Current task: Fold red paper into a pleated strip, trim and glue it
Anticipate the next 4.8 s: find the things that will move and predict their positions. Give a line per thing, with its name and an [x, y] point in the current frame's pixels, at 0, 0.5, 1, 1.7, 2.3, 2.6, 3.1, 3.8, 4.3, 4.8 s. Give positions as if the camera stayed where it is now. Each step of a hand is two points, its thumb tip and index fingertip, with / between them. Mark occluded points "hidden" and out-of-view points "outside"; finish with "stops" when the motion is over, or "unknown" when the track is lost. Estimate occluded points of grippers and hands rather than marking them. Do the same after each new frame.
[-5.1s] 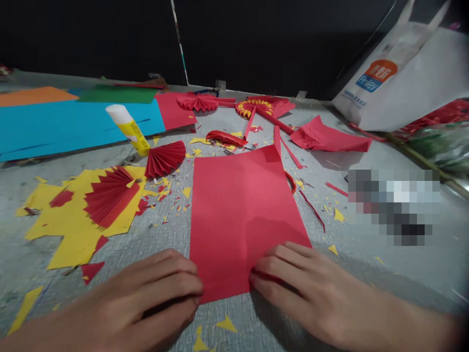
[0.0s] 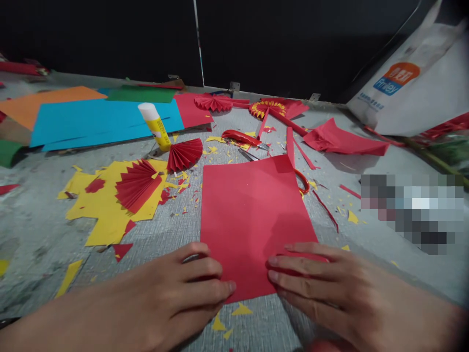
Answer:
red paper sheet: [256, 227] [255, 225] [255, 223] [250, 236] [244, 232] [240, 238] stops
left hand: outside/[218, 330] [210, 319]/[228, 322] [249, 347]/[249, 314] [294, 334]/[296, 310] [274, 347]/[313, 320] outside/[296, 337] outside/[317, 328] outside/[317, 330] outside/[311, 328] outside/[318, 332]

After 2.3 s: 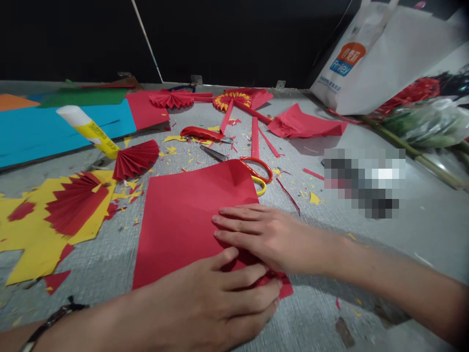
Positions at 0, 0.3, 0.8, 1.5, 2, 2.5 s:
left hand: [233, 351]/[274, 312] outside/[260, 333] outside/[279, 319] outside/[279, 321] outside/[275, 320] outside/[280, 323]
right hand: [234, 251]/[214, 237] [233, 256]/[212, 240] [230, 257]/[210, 242] stops

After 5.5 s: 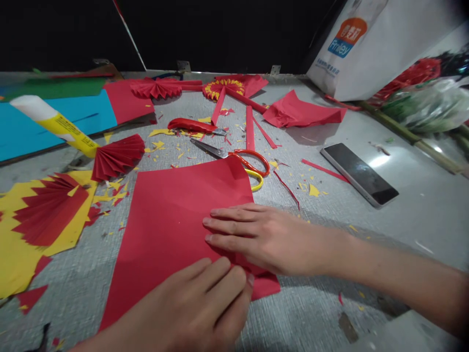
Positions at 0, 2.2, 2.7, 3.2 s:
red paper sheet: [188, 237] [198, 242] [193, 249] [192, 253]
right hand: [232, 260]/[205, 242] [224, 246]/[203, 233] [222, 244]/[198, 225] [222, 244]/[198, 225]

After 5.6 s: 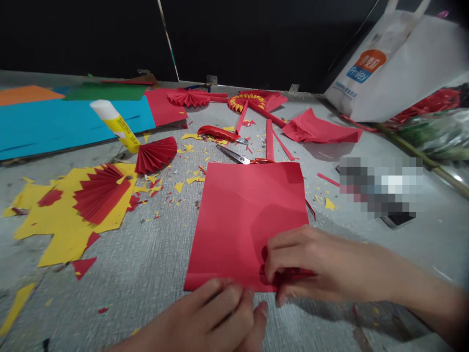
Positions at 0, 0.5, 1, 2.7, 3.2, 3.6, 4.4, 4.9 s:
red paper sheet: [251, 223] [251, 223] [252, 223] [242, 220] [241, 222] [244, 220] [244, 225] [241, 232]
right hand: [277, 295]/[278, 297] [278, 299]/[275, 295] [276, 297]/[273, 291] [271, 276]/[261, 282] [272, 289]/[253, 277] [275, 276]/[256, 275] [272, 276]/[260, 278] [277, 280]/[254, 286]

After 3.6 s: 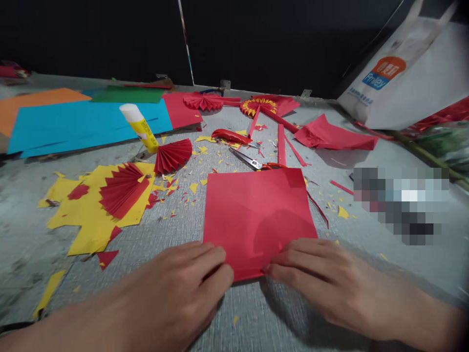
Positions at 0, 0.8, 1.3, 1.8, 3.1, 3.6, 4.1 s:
red paper sheet: [259, 222] [258, 228] [255, 234] [257, 237] [260, 257] [258, 251] [243, 223]
left hand: [210, 282]/[224, 301] [207, 292]/[228, 303] [200, 300]/[239, 304] [217, 302]/[235, 307] [229, 351]/[228, 303] [234, 327]/[235, 295] [214, 318]/[239, 324]
right hand: [291, 280]/[270, 278] [288, 279]/[273, 282] [294, 284]/[267, 288] [282, 290]/[271, 286] outside/[274, 351] [280, 334]/[274, 333] [279, 309]/[260, 299]

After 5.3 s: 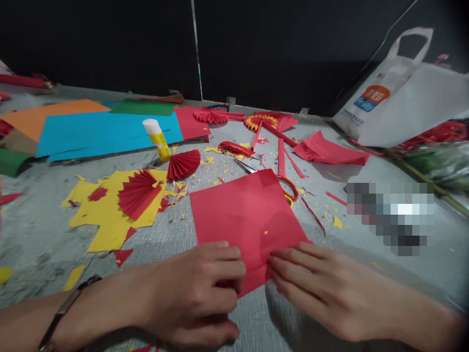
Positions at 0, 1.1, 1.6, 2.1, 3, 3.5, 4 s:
left hand: [242, 328]/[221, 325] [210, 296]/[227, 286] [214, 342]/[196, 322] unknown
right hand: [287, 291]/[276, 282] [264, 281]/[270, 286] [267, 278]/[268, 286] [266, 273]/[270, 281] stops

